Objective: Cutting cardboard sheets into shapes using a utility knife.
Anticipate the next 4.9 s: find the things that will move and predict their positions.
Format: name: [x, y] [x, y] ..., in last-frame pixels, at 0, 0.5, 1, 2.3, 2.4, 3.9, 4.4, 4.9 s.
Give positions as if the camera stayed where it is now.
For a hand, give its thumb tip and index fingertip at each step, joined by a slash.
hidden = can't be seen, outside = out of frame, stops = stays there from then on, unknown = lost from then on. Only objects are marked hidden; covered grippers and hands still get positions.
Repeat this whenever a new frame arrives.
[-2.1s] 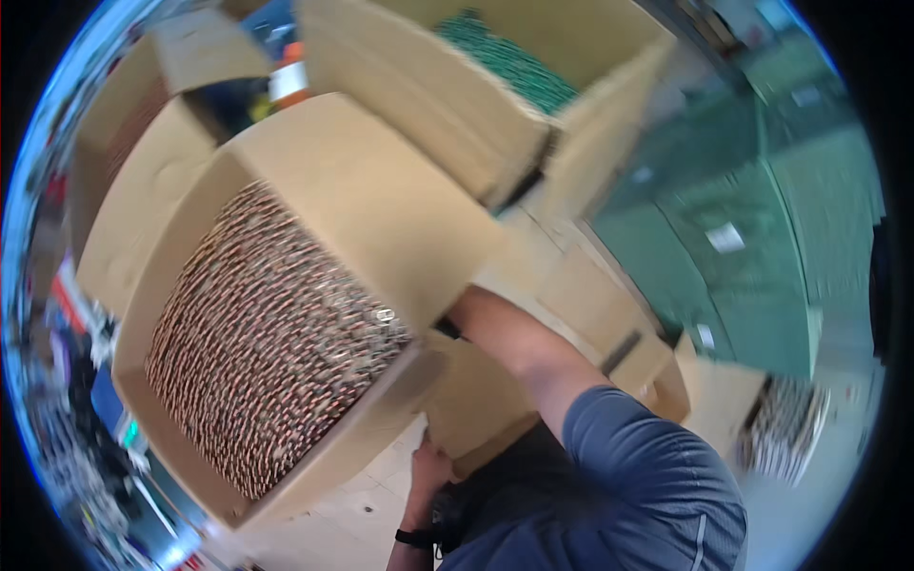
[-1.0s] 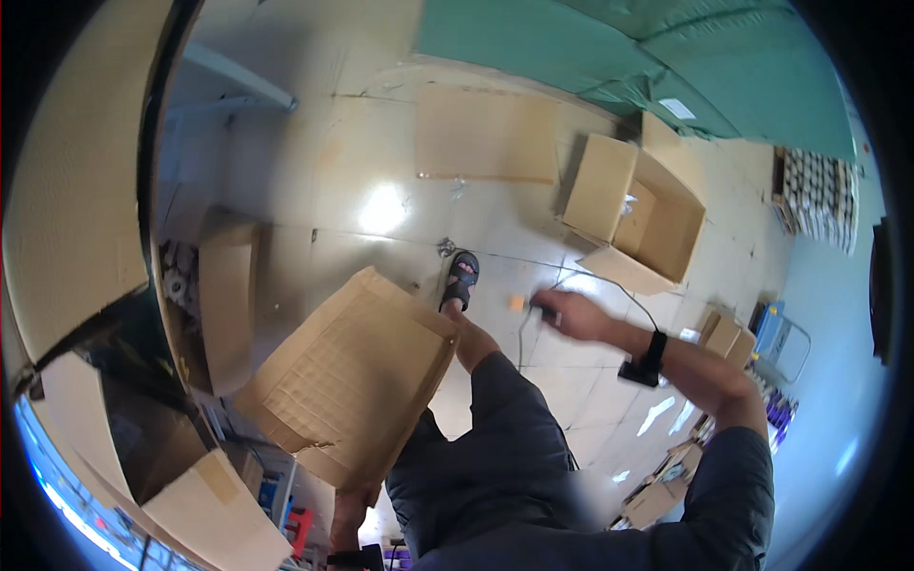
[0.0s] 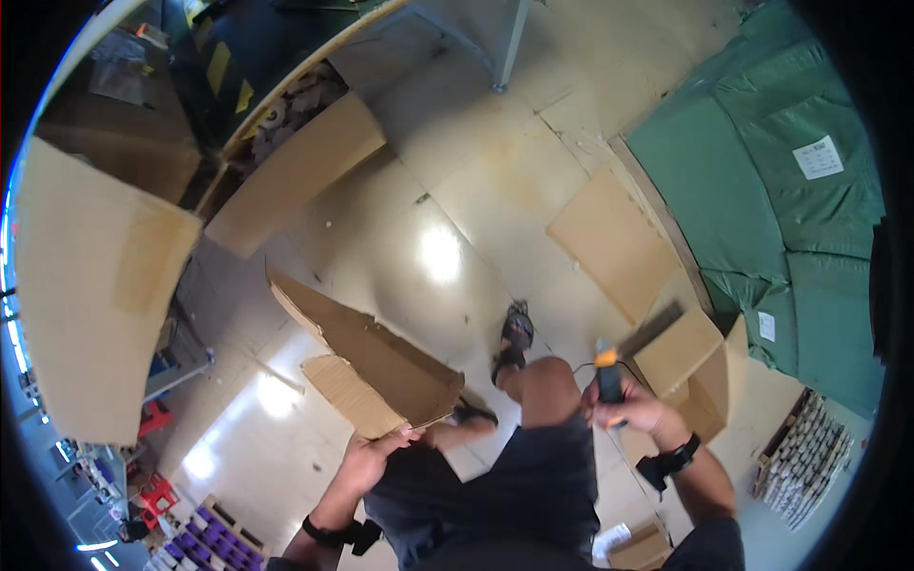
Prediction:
brown cardboard sheet with folded edges: [378, 364] [410, 295] [419, 272] [436, 265] [438, 266] [415, 280] stops
black and orange utility knife: [610, 383] [529, 252] [514, 266] [487, 277] [490, 276] [476, 217] stops
left hand: [408, 428]/[412, 420] [458, 333]/[468, 322] [445, 335]/[453, 339] [392, 303]/[382, 289] [396, 308]/[388, 297] [455, 265]/[458, 226] [454, 265]/[458, 225] unknown
right hand: [595, 415]/[592, 403] [519, 233]/[523, 256] [493, 276]/[502, 274] [480, 287]/[486, 286] [482, 287]/[489, 286] [473, 224]/[474, 227] [478, 218]/[477, 220] [483, 216]/[477, 210]

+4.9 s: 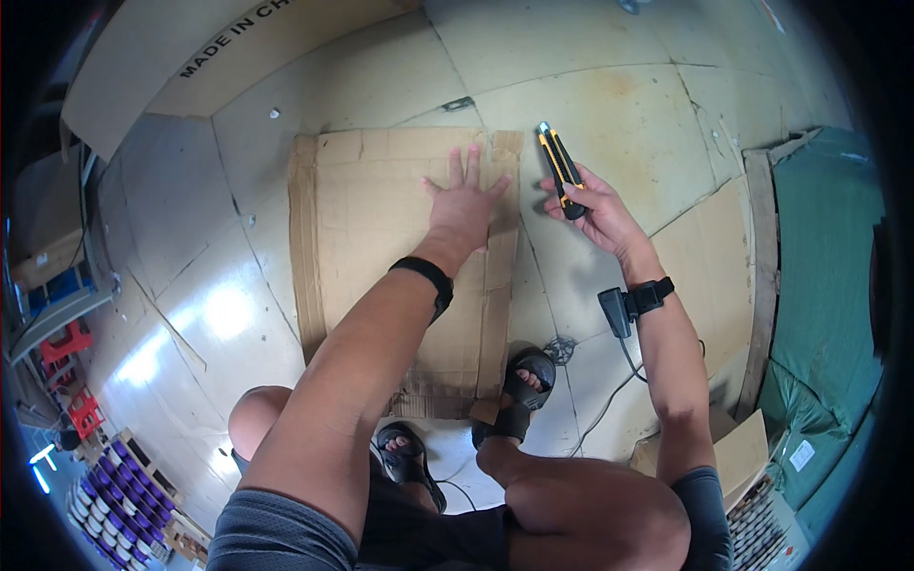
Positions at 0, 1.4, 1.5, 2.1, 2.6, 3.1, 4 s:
black and orange utility knife: [561, 171] [560, 191] [557, 192] [530, 160] [536, 161] [528, 161] [523, 158]
right hand: [566, 178]/[554, 163] [565, 200]/[559, 202] [562, 201]/[556, 203] [530, 179]/[538, 147] [535, 180]/[545, 147] [526, 184]/[540, 146] [518, 182]/[534, 145]

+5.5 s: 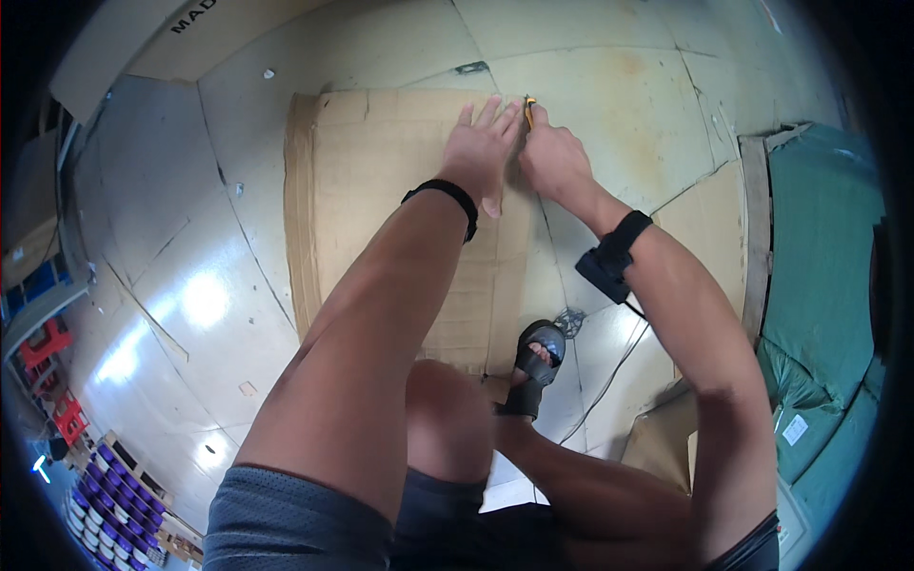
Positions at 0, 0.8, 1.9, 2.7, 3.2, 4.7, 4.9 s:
black and orange utility knife: [531, 117] [533, 123] [534, 125] [539, 124] [536, 123] [537, 136] [540, 137]
right hand: [530, 148]/[537, 112] [529, 153]/[541, 118] [530, 150]/[539, 119] [537, 146]/[546, 114] [534, 149]/[541, 119] [535, 160]/[541, 133] [538, 159]/[543, 131]

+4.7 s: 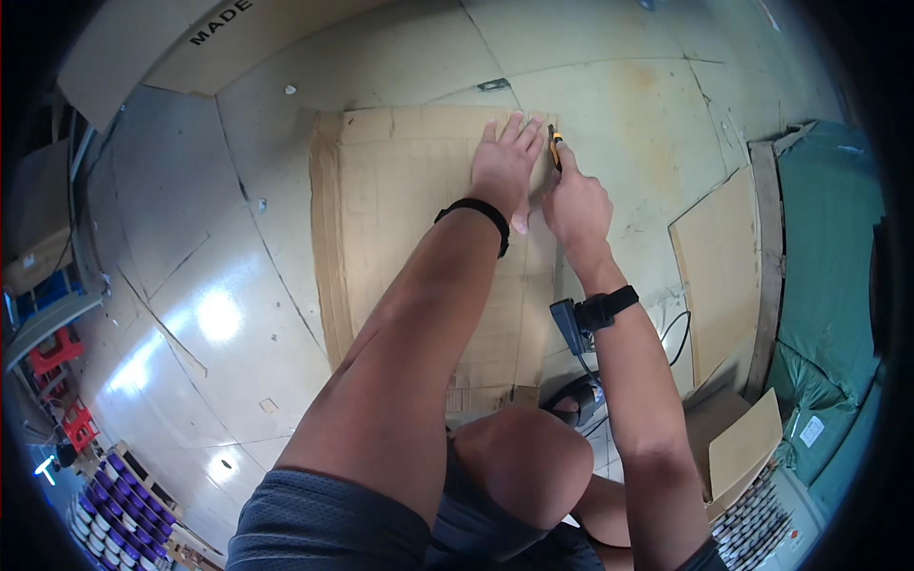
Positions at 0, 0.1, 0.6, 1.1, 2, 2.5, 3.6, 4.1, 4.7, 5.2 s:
black and orange utility knife: [557, 151] [560, 152] [560, 164] [561, 172] [551, 181] [558, 189] [557, 241] [556, 253] [550, 280] [550, 304]
right hand: [556, 175]/[560, 148] [559, 174]/[562, 146] [560, 186]/[561, 157] [562, 200]/[561, 168] [554, 209]/[557, 177] [558, 217]/[560, 182] [555, 276]/[562, 236] [554, 288]/[562, 247] [549, 316]/[558, 275] [546, 342]/[557, 303]

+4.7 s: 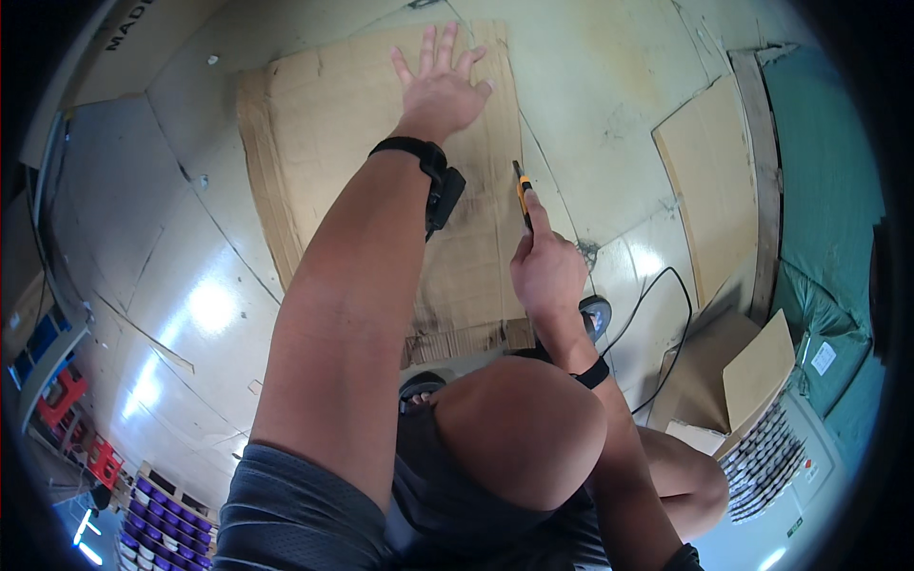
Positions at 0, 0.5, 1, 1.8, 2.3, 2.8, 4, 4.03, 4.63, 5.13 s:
black and orange utility knife: [526, 200] [531, 227] [520, 197] [530, 180] [529, 198] [529, 231] [531, 290] [531, 292] [528, 307] [520, 300]
right hand: [531, 240]/[534, 194] [532, 270]/[538, 225] [523, 239]/[528, 195] [530, 224]/[534, 179] [525, 246]/[533, 198] [523, 279]/[532, 231] [529, 328]/[536, 289] [529, 330]/[536, 291] [532, 353]/[532, 315] [519, 350]/[531, 306]

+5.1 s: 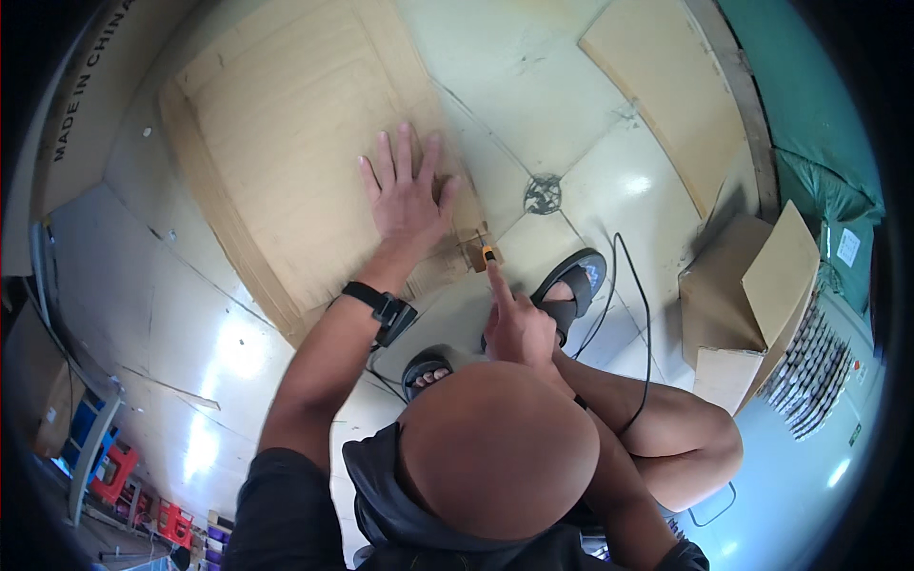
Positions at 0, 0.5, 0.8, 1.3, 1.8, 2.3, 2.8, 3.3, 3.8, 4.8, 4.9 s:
black and orange utility knife: [490, 258] [492, 212] [492, 214] [495, 217] [501, 224] [496, 224] [501, 222] [499, 214] [499, 222] [491, 204] [493, 205]
left hand: [457, 162]/[439, 122] [452, 120]/[434, 75] [467, 171]/[467, 115] [466, 183]/[468, 116] [465, 184]/[468, 119] [464, 181]/[468, 117] [469, 180]/[473, 116] [474, 179]/[461, 108] [483, 186]/[464, 114] [468, 186]/[459, 109] [472, 189]/[464, 109]
right hand: [504, 310]/[502, 261] [502, 263]/[497, 215] [502, 264]/[498, 216] [506, 263]/[500, 223] [510, 270]/[503, 230] [509, 265]/[504, 231] [499, 248]/[515, 238] [495, 226]/[508, 230] [495, 234]/[508, 231] [492, 218]/[503, 219] [492, 217]/[504, 220]

